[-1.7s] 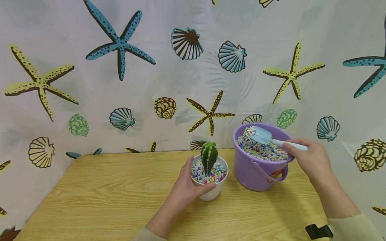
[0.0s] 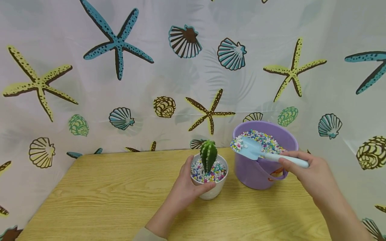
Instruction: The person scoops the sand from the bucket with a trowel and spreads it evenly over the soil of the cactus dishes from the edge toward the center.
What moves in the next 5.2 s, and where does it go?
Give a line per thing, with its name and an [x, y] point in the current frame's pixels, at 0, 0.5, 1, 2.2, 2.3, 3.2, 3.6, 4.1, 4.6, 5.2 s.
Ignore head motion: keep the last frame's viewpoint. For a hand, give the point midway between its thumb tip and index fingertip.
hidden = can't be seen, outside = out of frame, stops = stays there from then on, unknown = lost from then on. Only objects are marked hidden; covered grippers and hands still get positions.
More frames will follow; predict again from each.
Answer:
light blue trowel: [264, 155] [257, 162] [253, 169] [244, 169] [244, 169] [243, 167] [244, 163] stops
right hand: [260, 153] [254, 160] [251, 165] [239, 166] [239, 166] [239, 165] [239, 162] [239, 162] [240, 166] [240, 166]

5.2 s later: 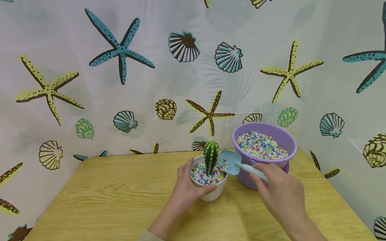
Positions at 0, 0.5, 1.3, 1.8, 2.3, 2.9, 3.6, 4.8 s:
light blue trowel: [241, 165] [239, 163] [239, 163] [239, 163] [239, 162] [241, 160] [245, 156] [262, 139]
right hand: [237, 166] [235, 164] [234, 166] [233, 166] [233, 166] [236, 165] [240, 160] [259, 143]

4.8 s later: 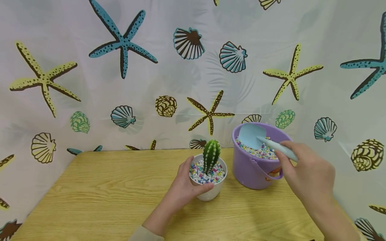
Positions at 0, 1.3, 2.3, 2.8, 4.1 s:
light blue trowel: [264, 141] [281, 138] [288, 140] [289, 143] [284, 145]
right hand: [261, 145] [274, 140] [278, 140] [277, 142] [277, 138]

